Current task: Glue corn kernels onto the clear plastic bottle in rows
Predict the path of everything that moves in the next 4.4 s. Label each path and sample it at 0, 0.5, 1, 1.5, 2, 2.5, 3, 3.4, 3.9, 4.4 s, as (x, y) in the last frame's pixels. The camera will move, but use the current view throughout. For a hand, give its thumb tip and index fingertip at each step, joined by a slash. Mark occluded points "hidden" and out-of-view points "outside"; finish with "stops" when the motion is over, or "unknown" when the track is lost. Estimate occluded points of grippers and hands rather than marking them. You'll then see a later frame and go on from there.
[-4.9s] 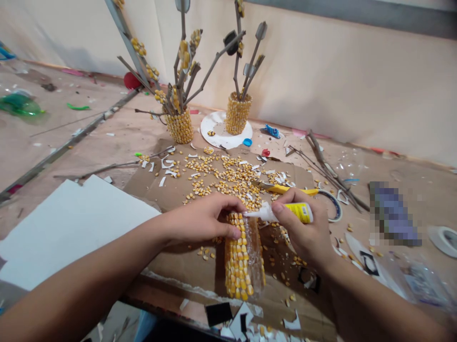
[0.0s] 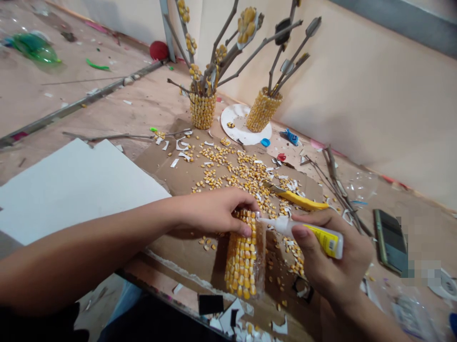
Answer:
white glue bottle with yellow label: (313, 236) (309, 229) (312, 231) (312, 237) (311, 240) (312, 244) (312, 247) (313, 251) (314, 256) (315, 260)
right hand: (290, 225)/(293, 225) (288, 221)/(292, 221) (290, 222)/(294, 222) (287, 228)/(293, 227) (286, 233)/(292, 230) (286, 234)/(293, 232) (285, 237)/(292, 236) (284, 240)/(293, 239) (287, 247)/(293, 245) (286, 251)/(293, 248)

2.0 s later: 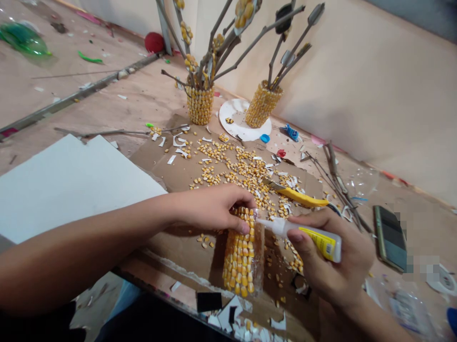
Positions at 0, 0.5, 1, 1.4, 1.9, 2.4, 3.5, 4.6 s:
white glue bottle with yellow label: (311, 237) (312, 242) (312, 245) (313, 249) (313, 254) (314, 258) (316, 273) (315, 283)
right hand: (284, 230)/(291, 228) (285, 232)/(291, 230) (284, 235)/(291, 234) (283, 238)/(292, 237) (286, 245)/(292, 243) (284, 249)/(292, 246) (283, 264)/(294, 264) (281, 277)/(293, 279)

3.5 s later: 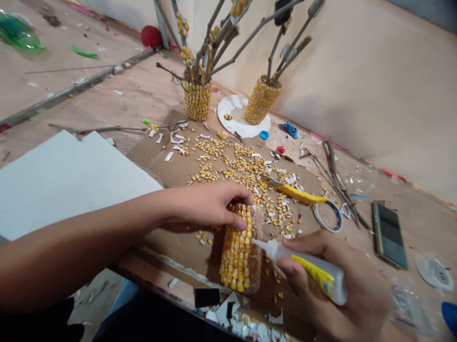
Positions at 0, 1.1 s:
white glue bottle with yellow label: (311, 269) (311, 279)
right hand: (279, 260)/(290, 260) (276, 272)/(289, 275)

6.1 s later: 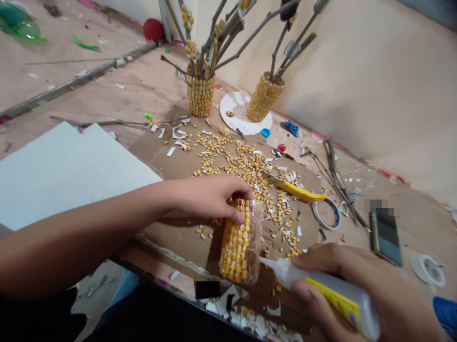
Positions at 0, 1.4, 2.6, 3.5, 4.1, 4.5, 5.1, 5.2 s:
white glue bottle with yellow label: (330, 293) (299, 206) (334, 202) (337, 207) (339, 210) stops
yellow utility knife: (294, 190) (294, 190) (294, 190) (293, 181) (311, 181) (329, 227) (330, 235) (327, 235)
left hand: (245, 223)/(246, 214) (240, 221)/(244, 208) (240, 181)/(237, 176) (230, 168)/(227, 171) (208, 156)/(212, 162) (188, 164)/(193, 168) (197, 167)/(198, 171) (198, 167)/(198, 172)
right hand: (294, 273)/(296, 279) (294, 213)/(287, 202) (328, 207)/(330, 202) (298, 186)/(292, 182) (291, 184)/(293, 196) (307, 224)/(302, 234) (305, 228)/(301, 241) (302, 228)/(299, 241)

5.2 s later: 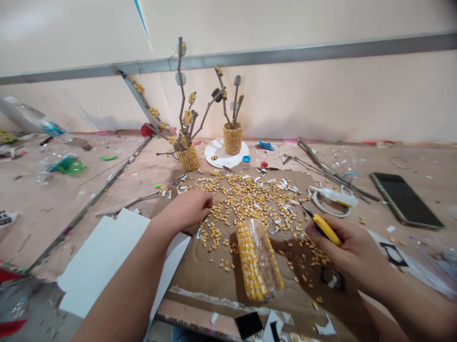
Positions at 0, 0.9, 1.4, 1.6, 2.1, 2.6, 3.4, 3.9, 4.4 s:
yellow utility knife: (323, 226) (308, 213) (293, 177) (304, 172) (298, 172) (256, 217) (269, 211) (267, 218) (270, 208)
left hand: (206, 209)/(208, 213) (205, 197)/(206, 204) (208, 185)/(208, 190) (216, 191)/(218, 193) (224, 191)/(224, 195) (250, 210)/(245, 217) (249, 202)/(240, 211) (248, 207)/(240, 215) (246, 215)/(241, 224)
right hand: (305, 228)/(314, 241) (291, 216)/(306, 229) (280, 180)/(295, 192) (291, 177)/(307, 189) (291, 176)/(303, 188) (270, 220)/(257, 214) (269, 216)/(283, 220) (262, 223)/(279, 224) (267, 214)/(282, 219)

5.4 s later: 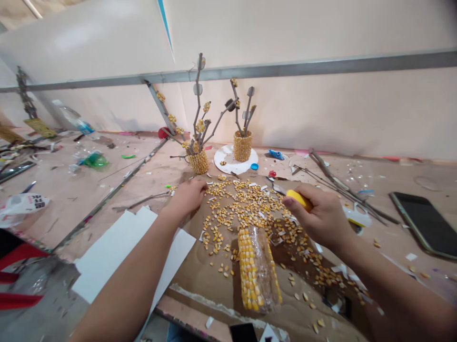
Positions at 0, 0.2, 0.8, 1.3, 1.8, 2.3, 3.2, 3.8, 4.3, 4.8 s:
yellow utility knife: (293, 197) (293, 197) (291, 200) (283, 212) (267, 246) (275, 227) (288, 198) (268, 227) (270, 217) (268, 212)
left hand: (203, 191)/(207, 192) (205, 189)/(207, 193) (209, 194)/(209, 199) (234, 200)/(234, 206) (265, 226)/(257, 229) (251, 216)/(247, 221) (252, 219)/(245, 226) (263, 223)/(254, 225) (244, 235)/(252, 226) (250, 234)/(254, 232)
right hand: (282, 198)/(297, 210) (281, 199)/(298, 212) (280, 201)/(296, 212) (271, 218)/(273, 213) (267, 240)/(261, 230) (271, 237)/(282, 236) (281, 201)/(296, 217) (266, 227)/(254, 223) (262, 228)/(280, 238) (258, 229)/(264, 233)

